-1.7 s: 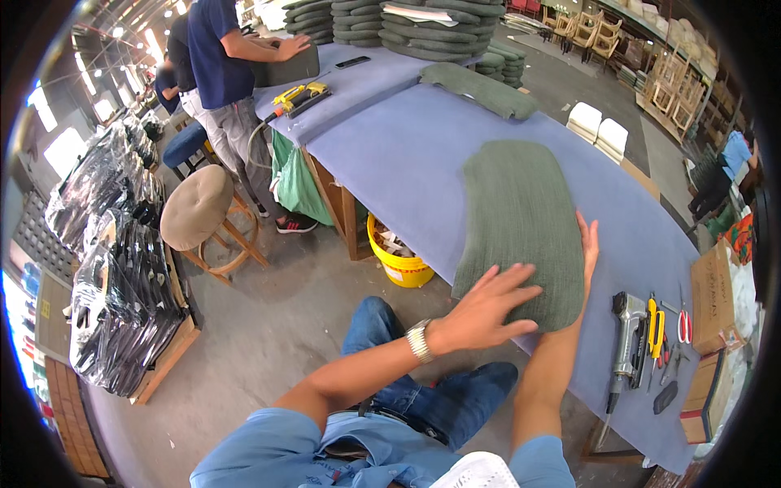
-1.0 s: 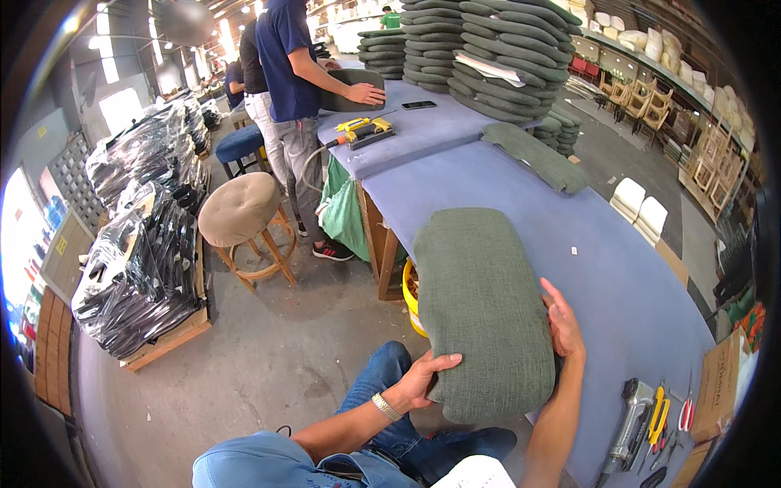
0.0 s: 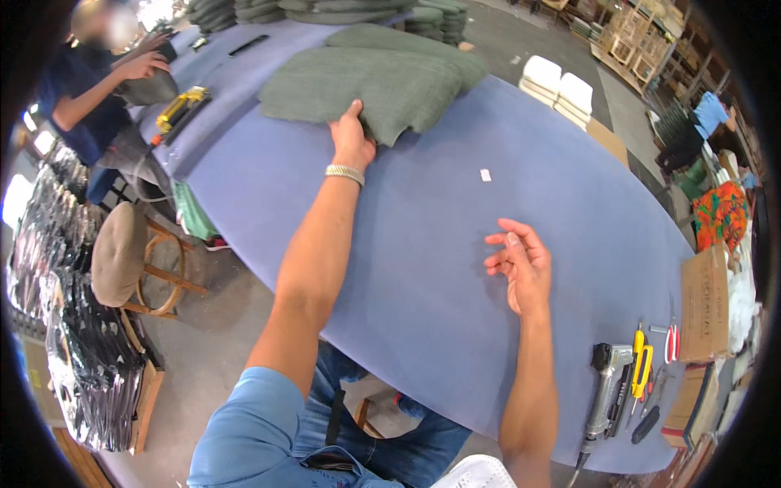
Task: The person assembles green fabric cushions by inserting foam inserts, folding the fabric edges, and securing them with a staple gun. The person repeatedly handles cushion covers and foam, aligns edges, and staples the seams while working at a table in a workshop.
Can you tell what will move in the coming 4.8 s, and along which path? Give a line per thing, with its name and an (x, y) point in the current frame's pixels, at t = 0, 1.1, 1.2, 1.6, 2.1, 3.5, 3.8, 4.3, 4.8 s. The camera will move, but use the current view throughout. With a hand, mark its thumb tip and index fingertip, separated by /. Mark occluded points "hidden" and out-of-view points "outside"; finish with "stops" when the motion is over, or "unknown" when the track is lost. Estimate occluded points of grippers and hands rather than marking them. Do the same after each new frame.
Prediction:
green fabric cushion: (360, 91) (336, 96) (371, 89) (357, 94) stops
small white paper scrap: (486, 174) (468, 170) (497, 173) (486, 186) hidden hidden hidden hidden hidden
left hand: (360, 104)/(344, 97) (332, 107)/(311, 108) (376, 108)/(341, 109) (431, 304)/(427, 270) (420, 303)/(418, 297) (393, 424)/(398, 409) (399, 429)/(389, 424) (394, 435)/(384, 434) (400, 439)/(386, 434)
right hand: (511, 233)/(499, 223) (476, 173)/(482, 177) (504, 177)/(509, 182) (490, 185)/(497, 189) (466, 375)/(466, 383) (556, 261)/(550, 256) (565, 268)/(558, 263) (572, 268)/(564, 264) (577, 269)/(569, 266)

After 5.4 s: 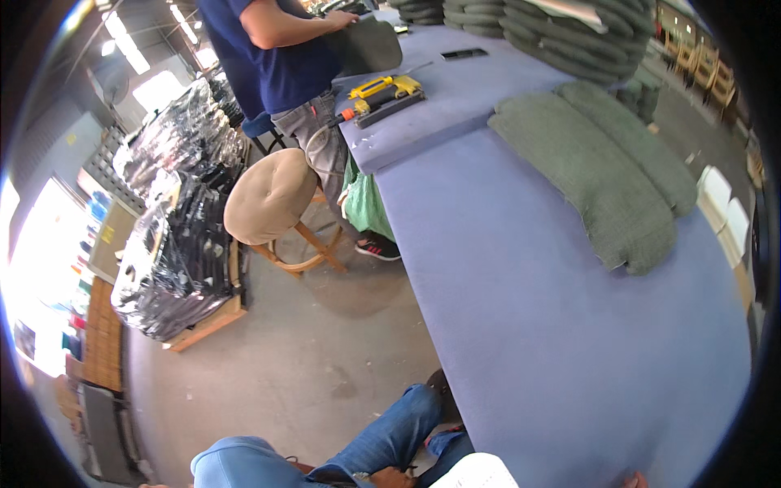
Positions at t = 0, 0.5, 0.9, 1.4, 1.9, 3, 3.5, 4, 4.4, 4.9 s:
left hand: outside (453, 469)/(432, 464) (480, 425)/(457, 417) (463, 168)/(463, 164) (435, 166)/(442, 154) (439, 157)/(447, 149) (430, 183)/(435, 172) (549, 394)/(565, 358) unknown
right hand: (632, 479)/(638, 475) (646, 453)/(641, 455) (636, 440)/(630, 440) (647, 292)/(641, 296) unknown

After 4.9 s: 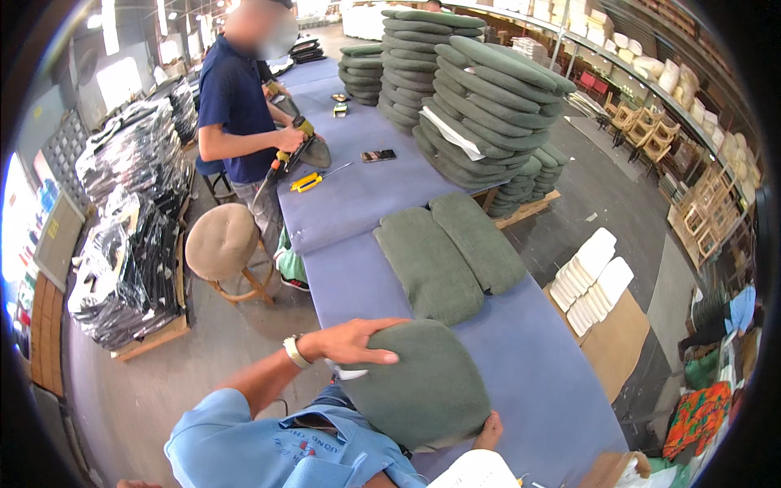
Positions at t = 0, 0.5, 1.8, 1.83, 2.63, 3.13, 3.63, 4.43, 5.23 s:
green fabric cushion with open end: (417, 382) (448, 373) (496, 394) (498, 394) (490, 414) (422, 403) (446, 399) (463, 418) (449, 408)
left hand: (396, 355)/(401, 328) (477, 358)/(486, 310) (517, 400)/(536, 350) (520, 398)/(537, 346) (460, 402)/(479, 388) (445, 358)/(451, 371) (491, 364)/(481, 374) (496, 386)/(499, 384) (503, 362)/(505, 366)
right hand: (493, 413)/(481, 412) (541, 355)/(520, 344) (578, 341)/(549, 342) (582, 340)/(550, 342) (592, 386)/(566, 373) (550, 372)/(521, 364) (542, 374)/(524, 379) (513, 392)/(521, 382) (522, 368)/(516, 370)

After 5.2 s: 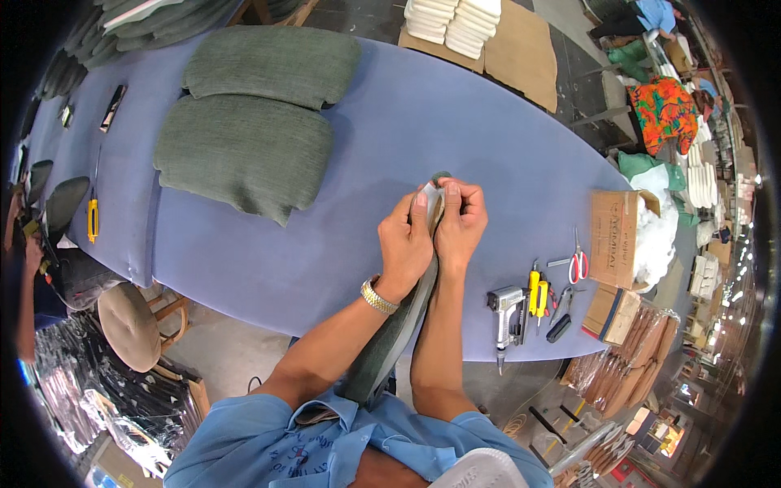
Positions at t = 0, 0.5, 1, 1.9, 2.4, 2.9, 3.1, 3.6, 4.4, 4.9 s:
green fabric cushion with open end: (403, 299) (419, 302) (429, 290) (442, 280) (449, 282) (447, 279) (446, 276) (445, 271) (445, 275) (445, 293)
silver pneumatic staple gun: (506, 315) (506, 315) (506, 315) (508, 307) (538, 264) (522, 254) (523, 246) (523, 239) (519, 229) (520, 229)
left hand: (421, 196)/(427, 191) (444, 228)/(449, 216) (462, 194)/(476, 181) (475, 223)/(490, 182) (476, 231)/(490, 184) (473, 237)/(490, 184) (473, 237)/(489, 181) (476, 235)/(492, 183) (499, 166)/(486, 208) (499, 171)/(488, 206)
right hand: (453, 181)/(446, 188) (470, 210)/(461, 219) (482, 221)/(476, 231) (498, 323)/(526, 296) (522, 277)/(531, 234) (521, 277)/(511, 220) (522, 268)/(508, 212) (521, 263)/(505, 207) (516, 247)/(500, 195) (515, 247)/(504, 197)

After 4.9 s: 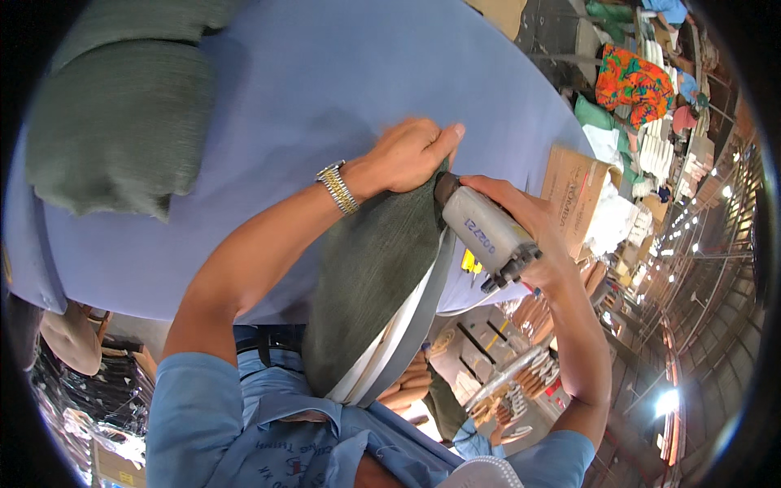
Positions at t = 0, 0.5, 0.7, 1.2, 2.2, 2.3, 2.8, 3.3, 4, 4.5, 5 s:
green fabric cushion with open end: (378, 287) (389, 283) outside (493, 462) (279, 330) (270, 325) (237, 306) (261, 282) (302, 237) (292, 194) (289, 302)
silver pneumatic staple gun: (486, 231) (487, 266) (413, 236) (395, 252) stops
left hand: (463, 130)/(437, 168) outside/(481, 75) outside/(540, 471) (477, 439)/(430, 455) (308, 447)/(255, 450) (299, 439)/(247, 444) (214, 392)/(170, 377) (249, 328)/(199, 293) (322, 268)/(278, 224) (382, 154)/(349, 119) (380, 325)/(365, 246)
right hand: (474, 251)/(468, 179) (460, 264)/(487, 212) (399, 236)/(425, 200) (699, 247)/(703, 142) (355, 135)/(327, 148) (342, 123)/(322, 136) (367, 89)/(336, 118) (318, 159)/(302, 167) (378, 107)/(342, 116) (323, 111)/(343, 89) (469, 147)/(415, 144)

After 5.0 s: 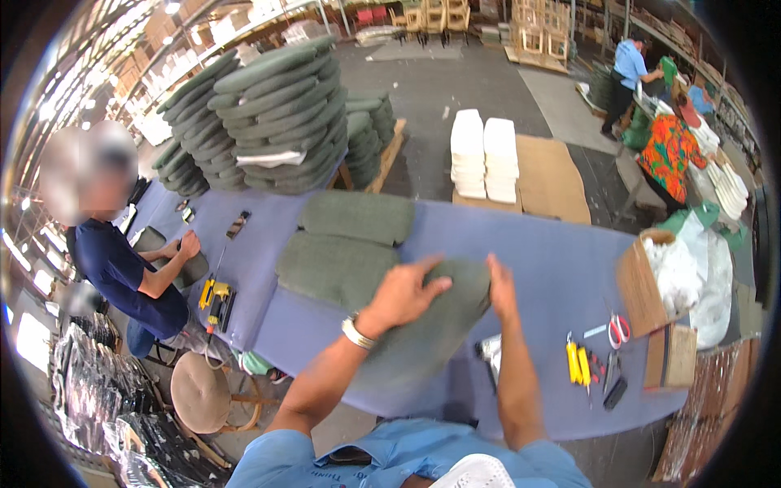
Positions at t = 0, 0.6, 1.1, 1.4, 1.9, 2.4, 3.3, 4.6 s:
green fabric cushion with open end: (421, 329) (368, 360) (323, 353) (311, 352) (319, 343) (338, 350) (320, 372) (412, 374)
silver pneumatic staple gun: (491, 360) (491, 360) (491, 360) (491, 360) (491, 360) (491, 360) (491, 360) (531, 343)
left hand: (446, 286)/(438, 258) (354, 388)/(346, 346) (297, 347)/(305, 328) (304, 321)/(300, 340) (318, 327)/(313, 297) (275, 283)/(296, 277) (285, 275)/(315, 292) (427, 298)/(435, 307)
right hand: (491, 255)/(480, 271) (393, 301)/(394, 304) (318, 273)/(334, 298) (327, 264)/(334, 290) (325, 284)/(328, 276) (293, 339)/(317, 313) (342, 429)/(353, 405) (521, 365)/(532, 358)

